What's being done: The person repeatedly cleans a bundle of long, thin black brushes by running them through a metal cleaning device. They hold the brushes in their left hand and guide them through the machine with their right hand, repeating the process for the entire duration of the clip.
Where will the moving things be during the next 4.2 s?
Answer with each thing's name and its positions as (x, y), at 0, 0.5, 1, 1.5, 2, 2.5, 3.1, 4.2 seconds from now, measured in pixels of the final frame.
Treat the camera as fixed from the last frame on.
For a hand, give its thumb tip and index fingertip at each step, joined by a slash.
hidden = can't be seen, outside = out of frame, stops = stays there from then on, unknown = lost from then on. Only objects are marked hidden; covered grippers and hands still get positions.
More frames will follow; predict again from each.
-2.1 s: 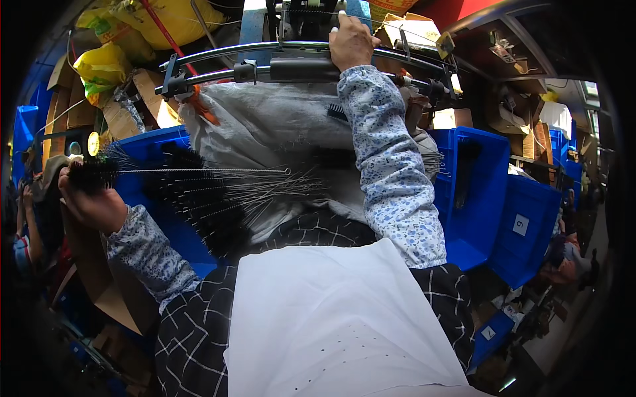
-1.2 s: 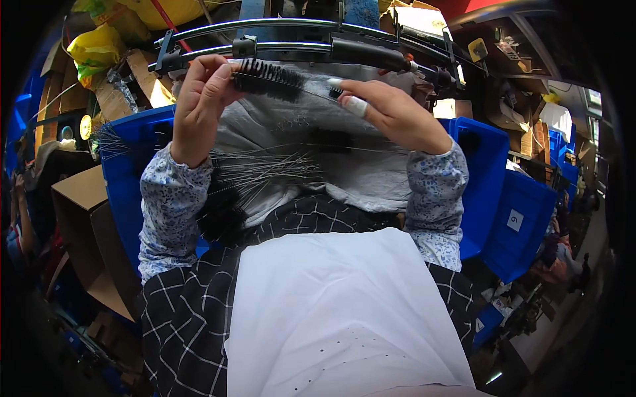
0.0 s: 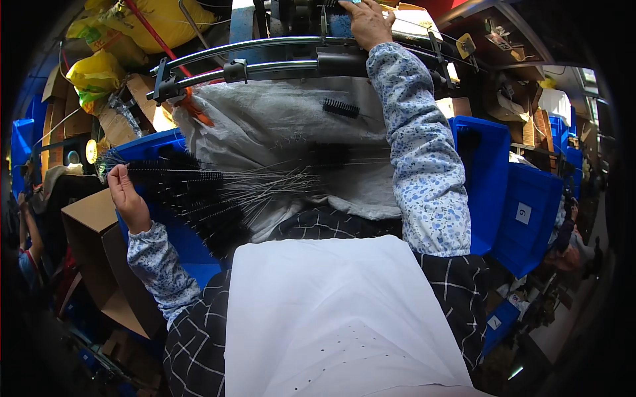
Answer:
sliding carriage with dark cylindrical grip: (348, 65) (335, 63) (307, 63) (298, 64) (362, 59) (349, 62) (349, 62) (325, 62)
black wire-handled brush: (336, 5) (329, 7) (300, 1) (292, 2) (353, 7) hidden hidden hidden
black wire-handled brush: (145, 171) (96, 178) (92, 187) (101, 175) (144, 132) (274, 115) (339, 11) (318, 2)
left hand: (121, 170)/(126, 167) (83, 177)/(66, 178) (83, 187)/(67, 187) (89, 176)/(70, 174) (107, 141)/(113, 123) (235, 108)/(246, 102) (183, 184)/(177, 182) (84, 198)/(65, 203)
right hand: (355, 15)/(344, 3) (358, 26)/(365, 10) (334, 22)/(340, 6) (326, 22)/(333, 6) (389, 14)/(394, 12) (305, 137)/(296, 119) (352, 16)/(352, 8) (350, 22)/(358, 7)

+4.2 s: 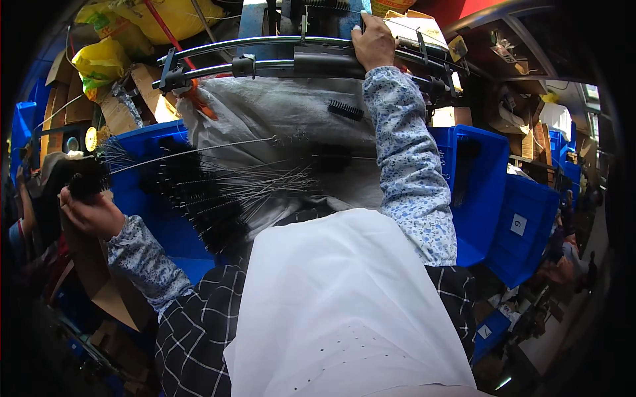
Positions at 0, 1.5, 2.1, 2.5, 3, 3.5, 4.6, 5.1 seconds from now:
sliding carriage with dark cylindrical grip: (329, 65) (360, 67) (360, 67) (360, 67) (360, 67) (341, 64) (332, 65) (365, 67)
black wire-handled brush: (327, 6) (348, 107) hidden hidden hidden hidden hidden hidden
black wire-handled brush: (88, 181) (241, 104) (355, 16) (354, 16) (353, 10) (338, 8) (328, 8) (371, 15)
black wire-handled brush: hidden hidden hidden hidden (163, 163) (83, 195) (110, 163) (170, 122)
left hand: (85, 181)/(66, 185) (196, 98)/(210, 91) (182, 182)/(178, 186) (173, 175)/(172, 180) (137, 159)/(143, 155) (75, 192)/(65, 190) (87, 172)/(90, 156) (130, 119)/(139, 109)
right hand: (356, 27)/(365, 13) (401, 101)/(394, 85) (367, 24)/(368, 14) (366, 22)/(363, 13) (373, 19)/(363, 5) (367, 28)/(375, 15) (359, 28)/(366, 13) (415, 34)/(415, 31)

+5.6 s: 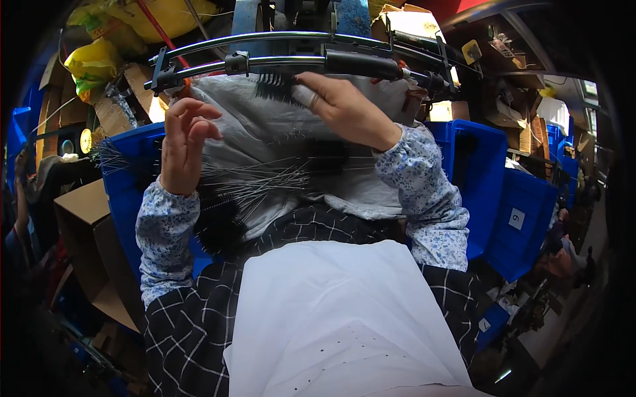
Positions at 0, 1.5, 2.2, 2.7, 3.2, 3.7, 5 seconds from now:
sliding carriage with dark cylindrical grip: (361, 64) (336, 61) (288, 60) (369, 62) (360, 62) (360, 62) (352, 62)
black wire-handled brush: (278, 87) (334, 3) outside (358, 4) hidden hidden hidden
black wire-handled brush: hidden (83, 185) (88, 173) (117, 144) (233, 104) (354, 10) (349, 4)
left hand: (196, 119)/(204, 109) (77, 179)/(70, 174) (83, 169)/(71, 166) (84, 158)/(86, 147) (184, 100)/(200, 94) (160, 176)/(160, 180) (60, 197)/(52, 202)
right hand: (309, 88)/(303, 82) (362, 24)/(372, 8) (329, 14)/(332, 2) (389, 16)/(393, 10) (359, 108)/(351, 88) (367, 20)/(368, 10) (376, 28)/(386, 13)

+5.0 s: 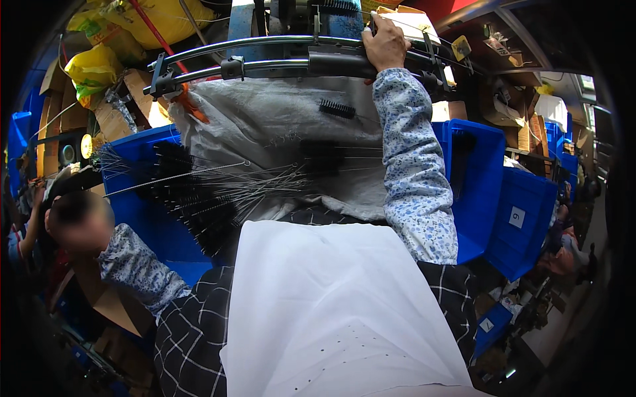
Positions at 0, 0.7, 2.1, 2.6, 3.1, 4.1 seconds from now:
sliding carriage with dark cylindrical grip: (343, 65) (288, 63) (349, 64) (349, 64) (349, 64) (312, 61)
black wire-handled brush: (339, 7) (283, 2) hidden hidden hidden hidden
black wire-handled brush: (73, 207) (74, 214) (283, 76) (340, 12) (339, 5) (309, 2)
black wire-handled brush: hidden hidden hidden hidden (140, 163) (75, 199)
left hand: (62, 199)/(54, 204) (60, 216)/(54, 210) (194, 117)/(203, 118) (157, 153)/(158, 156) (122, 157)/(129, 159) (66, 199)/(57, 190)
right hand: (366, 30)/(375, 14) (319, 21)/(327, 6) (312, 80)/(309, 70) (356, 20)/(354, 10) (362, 16)/(355, 3) (340, 23)/(348, 8)

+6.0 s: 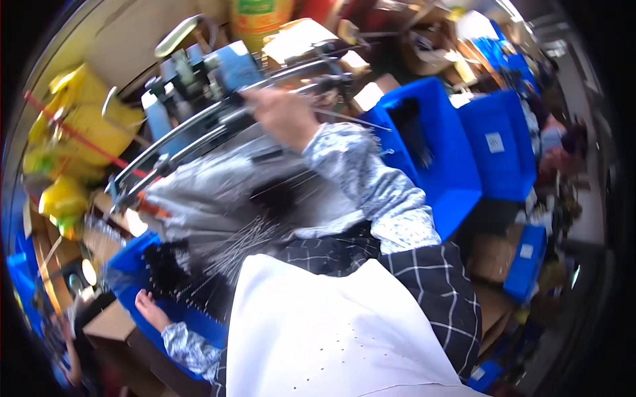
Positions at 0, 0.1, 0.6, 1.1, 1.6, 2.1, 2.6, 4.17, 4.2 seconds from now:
sliding carriage with dark cylindrical grip: (266, 107) (266, 107) (266, 107) (266, 107) (261, 107) (238, 119) (213, 134) (265, 108) (265, 108)
black wire-handled brush: (234, 99) (251, 64) (236, 68) (234, 63) (234, 61) (211, 69) (187, 80) hidden hidden
left hand: (139, 291)/(143, 285) (157, 297)/(164, 290) (141, 261)/(146, 248) (140, 279)/(139, 270) (174, 283)/(176, 282) (175, 286)/(175, 286) (175, 281)/(176, 282) (197, 290)/(192, 288) (195, 289)/(191, 287)
right hand: (252, 107)/(243, 99) (267, 73)/(261, 62) (250, 69)/(246, 61) (255, 62)/(241, 56) (265, 68)/(266, 50) (243, 74)/(244, 56) (224, 79)/(222, 65) (250, 66)/(246, 58) (249, 66)/(245, 58)

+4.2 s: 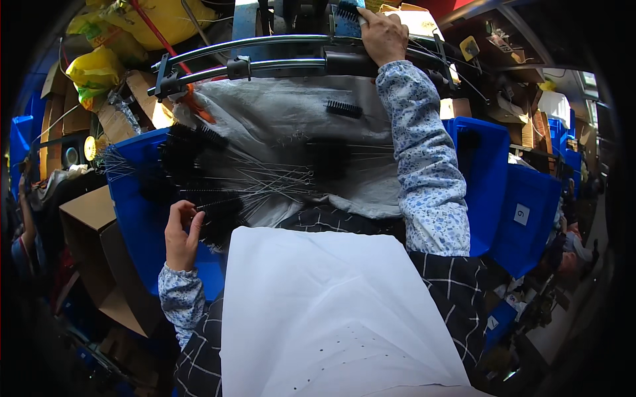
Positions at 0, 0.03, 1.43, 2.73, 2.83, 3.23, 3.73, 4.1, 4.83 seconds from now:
sliding carriage with dark cylindrical grip: (355, 65) (355, 65) (318, 61) (357, 64) (357, 64) (357, 64) (357, 64) (358, 64) (323, 61)
black wire-handled brush: (348, 12) (348, 12) outside (342, 113) hidden hidden hidden hidden hidden
black wire-handled brush: hidden hidden (102, 234) (225, 135) (267, 131) (354, 17) (345, 11) (348, 6) (317, 3)
black wire-handled brush: hidden hidden hidden hidden hidden hidden (194, 187) (112, 204) (108, 211)
left hand: (202, 215)/(198, 211) (201, 213)/(197, 210) (71, 248)/(71, 229) (173, 139)/(182, 126) (214, 135)/(225, 123) (196, 198)/(189, 193) (166, 192)/(169, 187) (80, 218)/(82, 202) (84, 219)/(74, 212)
right hand: (361, 19)/(360, 10) (361, 19)/(359, 9) (345, 21)/(353, 6) (392, 94)/(383, 79) (338, 133)/(329, 119) (367, 25)/(367, 14) (369, 19)/(356, 10) (379, 24)/(388, 8) (349, 22)/(357, 5)

